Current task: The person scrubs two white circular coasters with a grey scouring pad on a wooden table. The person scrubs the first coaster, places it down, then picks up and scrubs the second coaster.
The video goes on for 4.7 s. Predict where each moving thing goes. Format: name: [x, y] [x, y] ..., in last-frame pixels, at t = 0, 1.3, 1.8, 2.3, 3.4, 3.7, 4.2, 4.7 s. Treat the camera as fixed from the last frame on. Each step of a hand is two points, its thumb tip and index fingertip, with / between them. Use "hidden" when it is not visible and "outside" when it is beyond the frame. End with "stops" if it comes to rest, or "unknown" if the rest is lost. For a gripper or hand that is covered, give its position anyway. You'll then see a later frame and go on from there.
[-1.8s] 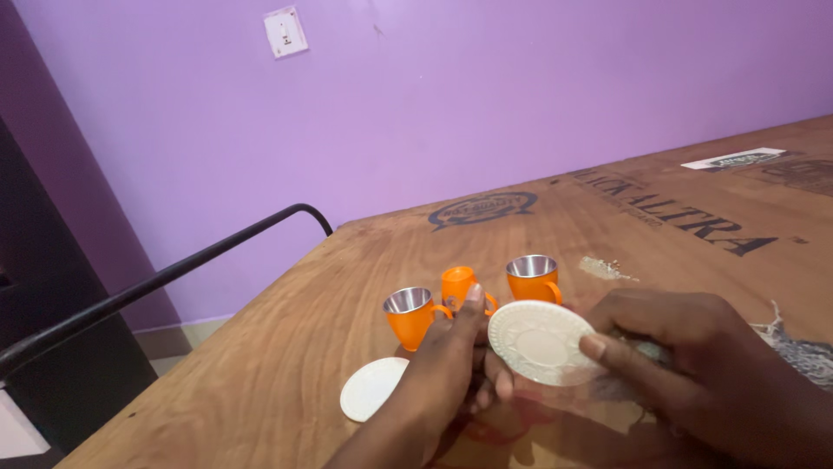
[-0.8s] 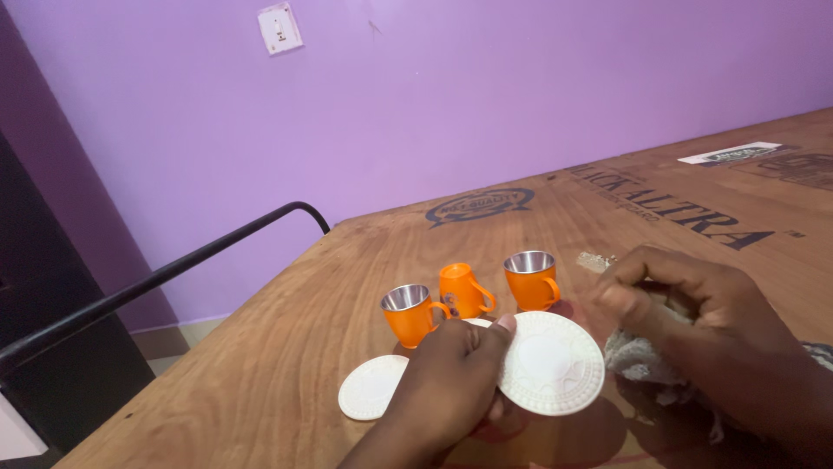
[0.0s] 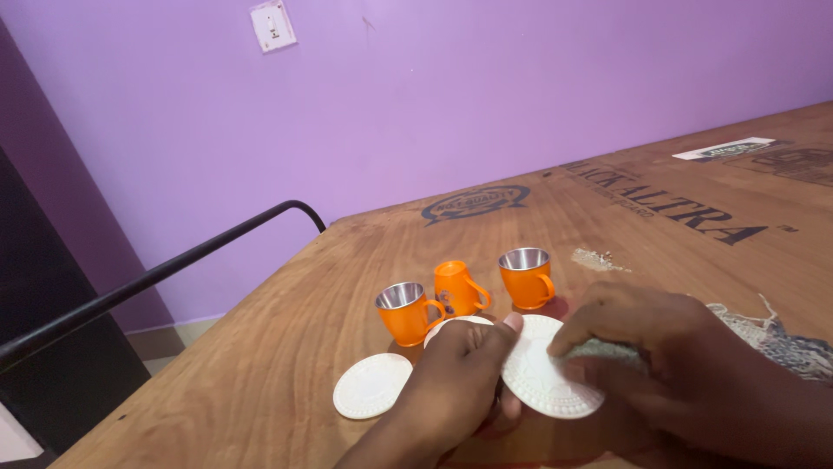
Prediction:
white round embossed coaster: [552, 367] [533, 343] [489, 273] [571, 302] [664, 297] [676, 304] [727, 347] [740, 368]
grey woven scouring pad: [625, 352] [630, 344] [646, 383] [677, 392] [677, 392] [677, 392] [719, 423] [576, 426]
left hand: [514, 316]/[515, 389] [483, 304]/[513, 353] [468, 274]/[491, 300] [545, 316]/[546, 298] [653, 329]/[616, 290] [667, 335]/[625, 293] [757, 448]/[722, 385] [581, 410]/[560, 383]
right hand: [582, 376]/[570, 356] [585, 353]/[578, 338] [604, 313]/[611, 316] [633, 250]/[601, 281] [680, 279]/[665, 282] [673, 294]/[669, 283] [700, 311]/[694, 326] [750, 428]/[678, 344]

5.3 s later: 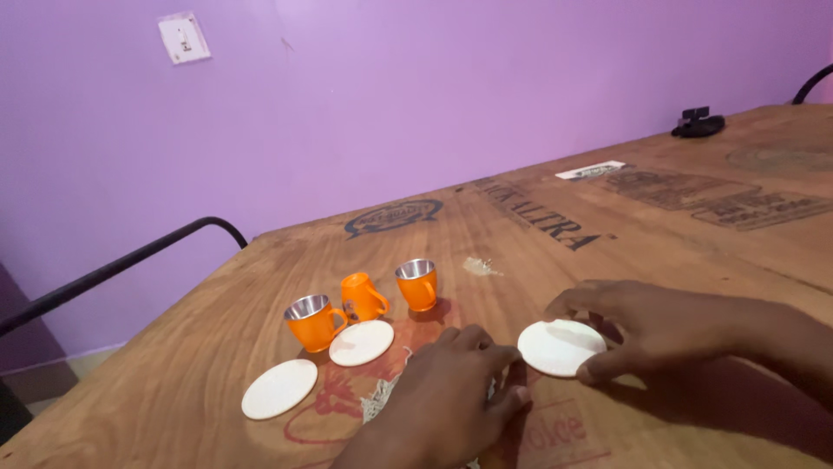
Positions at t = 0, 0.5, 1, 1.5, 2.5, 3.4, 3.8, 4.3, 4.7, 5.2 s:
grey woven scouring pad: [388, 395] [424, 432] [425, 444] [415, 412] [413, 420] [379, 442] [387, 396] [414, 402] [432, 388] [444, 410]
left hand: [526, 397]/[516, 364] [509, 389]/[499, 363] [366, 391]/[360, 379] [329, 446]/[338, 396] [338, 414]/[307, 418] [286, 406]/[300, 407] [295, 374]/[315, 381] [319, 420]/[322, 407] [291, 386]/[302, 376] [266, 408]/[247, 368]
right hand: [582, 379]/[544, 319] [558, 366]/[532, 295] outside/[394, 417] [391, 420]/[401, 373] [420, 444]/[390, 400] outside/[306, 436] [371, 430]/[360, 368] [420, 407]/[406, 376] [425, 398]/[417, 373] [423, 411]/[410, 376]

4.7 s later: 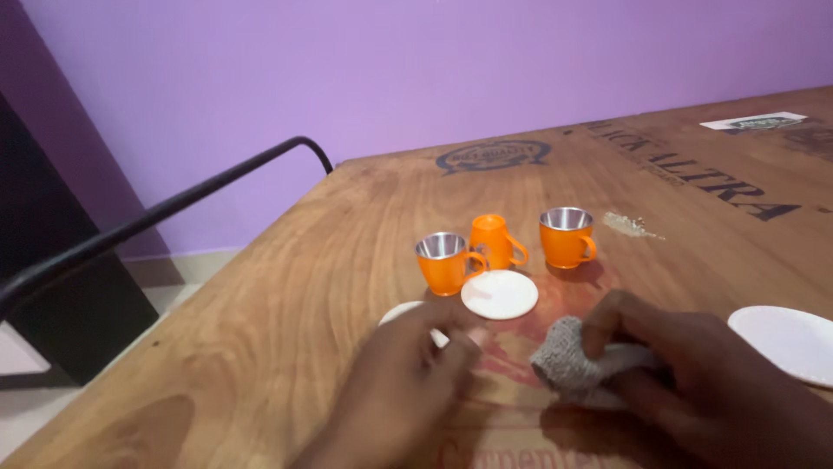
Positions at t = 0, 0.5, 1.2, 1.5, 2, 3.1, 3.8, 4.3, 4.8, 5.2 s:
white round embossed coaster: [406, 315] [421, 330] [440, 333] [470, 344] [502, 360] [507, 348] [504, 346] [498, 348] [508, 350] [506, 345]
grey woven scouring pad: [582, 362] [589, 388] [608, 396] [609, 397] [583, 394] [562, 391] [572, 382] [577, 381] [576, 389] [593, 380]
left hand: [472, 345]/[475, 333] [425, 359]/[395, 310] [448, 355]/[401, 328] [454, 336]/[447, 333] [465, 354]/[472, 343] [504, 352]/[508, 344] [500, 356]/[507, 345] [502, 355]/[510, 339] [512, 364]/[509, 349] [513, 370]/[512, 351]
right hand: [618, 383]/[610, 352] [609, 396]/[586, 350] [606, 368]/[586, 327] [608, 376]/[581, 353] [594, 401]/[565, 361] [551, 416]/[538, 375] [560, 406]/[534, 363] [564, 395]/[555, 363] [559, 396]/[551, 380] [557, 373]/[558, 341]

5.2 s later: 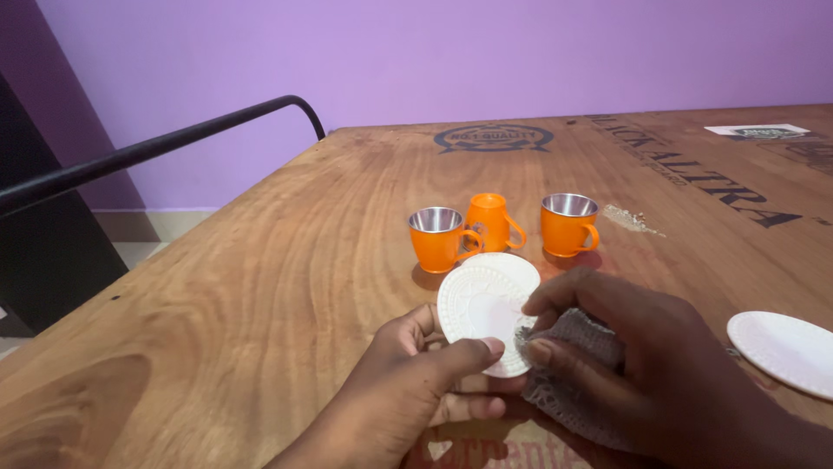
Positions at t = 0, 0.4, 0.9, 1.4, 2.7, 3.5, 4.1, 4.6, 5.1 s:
grey woven scouring pad: [577, 365] [569, 382] [568, 364] [574, 373] [577, 356] [571, 368] [574, 366] [572, 368] [576, 355]
left hand: [494, 347]/[493, 328] [498, 347]/[496, 325] [486, 346]/[484, 315] [497, 348]/[484, 323] [481, 338]/[503, 332] [504, 368]/[505, 357] [513, 371]/[516, 349] stops
right hand: [540, 355]/[544, 321] [539, 375]/[533, 351] [536, 367]/[537, 341] [538, 388]/[525, 360] [546, 355]/[535, 325] [540, 379]/[523, 356] [541, 376]/[525, 349] [539, 377]/[524, 352] [550, 361]/[536, 332]

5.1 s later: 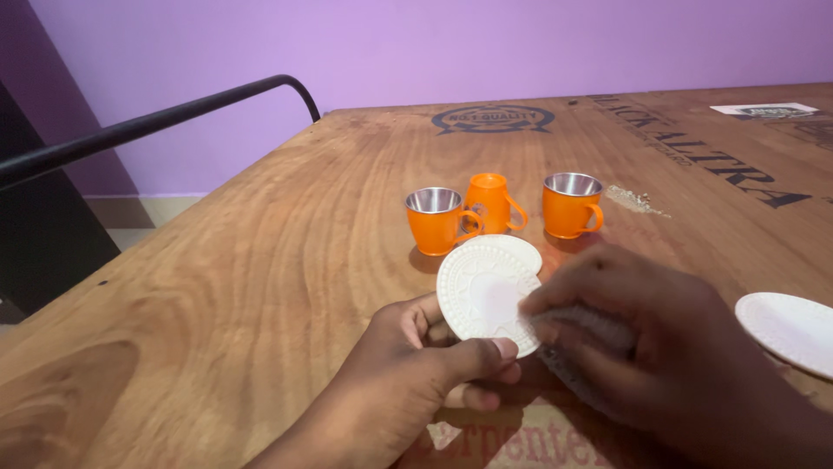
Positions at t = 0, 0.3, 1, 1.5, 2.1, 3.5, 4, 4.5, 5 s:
grey woven scouring pad: [583, 339] [582, 337] [588, 333] [582, 337] [581, 344] [595, 331] [586, 347] [589, 331] [593, 324]
left hand: [512, 353]/[517, 331] [504, 352]/[510, 333] [512, 352]/[511, 338] [503, 340]/[513, 328] [495, 328]/[511, 326] [516, 356]/[514, 337] [516, 378]/[521, 329] [509, 361]/[512, 330] [506, 363]/[506, 328]
right hand: [556, 344]/[541, 314] [553, 348]/[539, 315] [553, 338]/[546, 300] [548, 350]/[536, 318] [550, 358]/[538, 327] [557, 328]/[551, 296] [547, 357]/[527, 332] [561, 336]/[551, 300] [560, 321]/[557, 297]

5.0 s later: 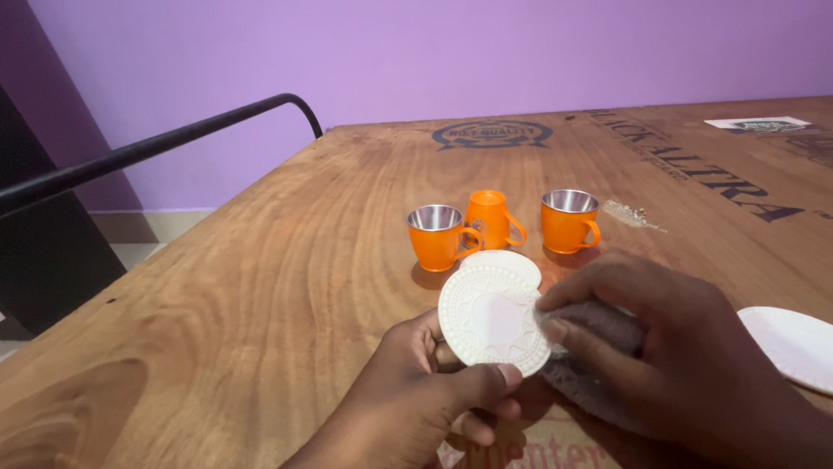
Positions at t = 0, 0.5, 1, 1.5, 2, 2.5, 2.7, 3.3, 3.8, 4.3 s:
grey woven scouring pad: [594, 339] [588, 342] [586, 353] [579, 368] [581, 362] [594, 347] [583, 361] [589, 343] [585, 355] [583, 351]
left hand: [509, 378]/[508, 343] [516, 375]/[514, 346] [510, 370]/[514, 339] [506, 370]/[518, 343] [506, 358]/[516, 340] [502, 348]/[515, 351] [498, 347]/[512, 356] [511, 354]/[524, 356] [508, 346]/[523, 373] [507, 353]/[517, 372]
right hand: [561, 336]/[558, 312] [550, 346]/[543, 313] [549, 360]/[542, 328] [549, 378]/[538, 344] [549, 372]/[541, 340] [556, 347]/[549, 320] [552, 373]/[544, 343] [552, 355]/[544, 328] [550, 364]/[536, 337] [544, 357]/[539, 328]

